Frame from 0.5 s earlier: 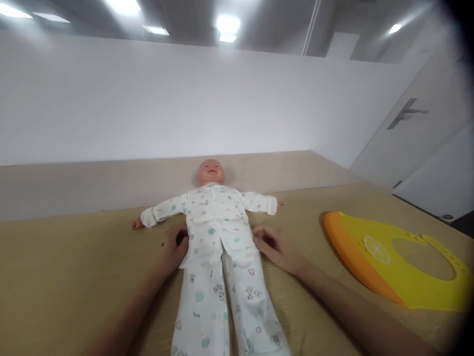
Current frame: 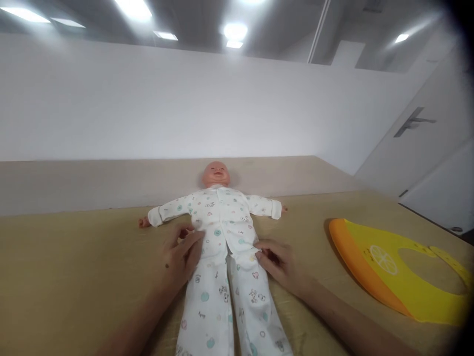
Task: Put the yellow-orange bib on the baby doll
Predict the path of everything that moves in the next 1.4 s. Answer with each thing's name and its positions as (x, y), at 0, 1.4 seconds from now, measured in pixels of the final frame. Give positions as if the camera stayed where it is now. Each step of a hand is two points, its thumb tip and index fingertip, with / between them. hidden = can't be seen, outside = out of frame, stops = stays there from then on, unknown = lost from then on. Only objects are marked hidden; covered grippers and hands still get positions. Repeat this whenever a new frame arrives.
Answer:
right hand: (261, 256)/(256, 252) (271, 247)/(263, 244)

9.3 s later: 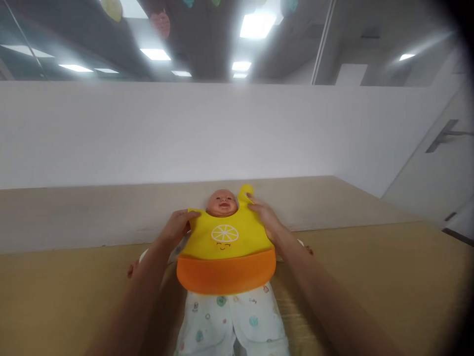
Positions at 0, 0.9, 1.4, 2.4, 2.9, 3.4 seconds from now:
yellow-orange bib: (226, 247) (229, 252) (227, 257) (228, 262) (227, 263) (229, 267)
baby doll in white pajamas: (227, 277) (227, 277) (229, 283) (230, 288) (229, 288) (231, 292)
left hand: (201, 215)/(198, 220) (202, 210)/(204, 210) (203, 205)/(211, 205) (206, 207)/(215, 204) (213, 216)/(218, 215) (216, 218)/(217, 208)
right hand: (247, 208)/(246, 194) (236, 205)/(232, 212) (238, 198)/(234, 200) (232, 209)/(231, 211) (228, 207)/(223, 214) (230, 208)/(226, 207)

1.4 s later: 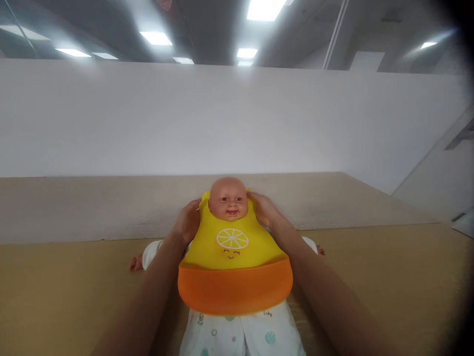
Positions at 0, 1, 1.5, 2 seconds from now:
yellow-orange bib: (233, 257) (234, 263) (234, 265) (235, 269)
left hand: (208, 200)/(215, 201) (210, 203)/(219, 199) (218, 213)/(223, 211) (221, 214)/(222, 203)
right hand: (246, 193)/(240, 195) (238, 205)/(237, 208) (236, 204)/(229, 211) (237, 204)/(232, 203)

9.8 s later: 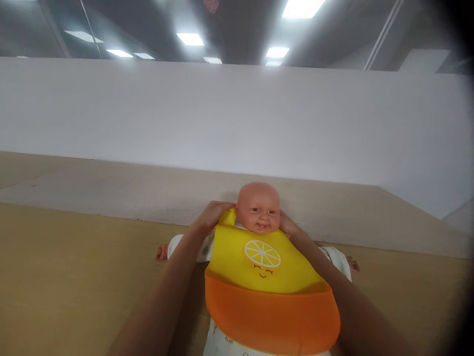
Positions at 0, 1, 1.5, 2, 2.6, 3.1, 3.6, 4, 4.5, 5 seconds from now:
yellow-orange bib: (266, 281) (266, 279) (265, 280) (266, 279) (266, 281) (266, 280) (264, 280) (263, 279) (260, 276) (256, 272)
baby doll in white pajamas: (267, 309) (266, 309) (266, 309) (267, 308) (267, 308) (266, 307) (266, 308) (264, 307) (262, 305) (259, 302)
left hand: (237, 206)/(237, 212) (233, 206)/(233, 209) (233, 209)/(234, 209) (232, 210)/(232, 212) (232, 211)/(229, 212) (232, 212)/(229, 213) (236, 217)/(240, 207) (236, 219)/(240, 212) (238, 218)/(238, 217) (236, 214)/(236, 212)

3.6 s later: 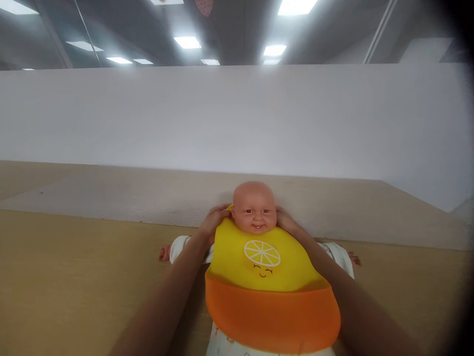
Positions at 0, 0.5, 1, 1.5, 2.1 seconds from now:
yellow-orange bib: (266, 279) (264, 278) (262, 276) (257, 272) (263, 278)
left hand: (236, 217)/(240, 207) (236, 219)/(240, 212) (238, 218)/(239, 217) (237, 214)/(237, 212) (229, 242)/(230, 240)
right hand: (262, 213)/(259, 214) (267, 214)/(259, 214) (265, 220)/(258, 218) (268, 221)/(262, 220) (302, 251)/(294, 250)

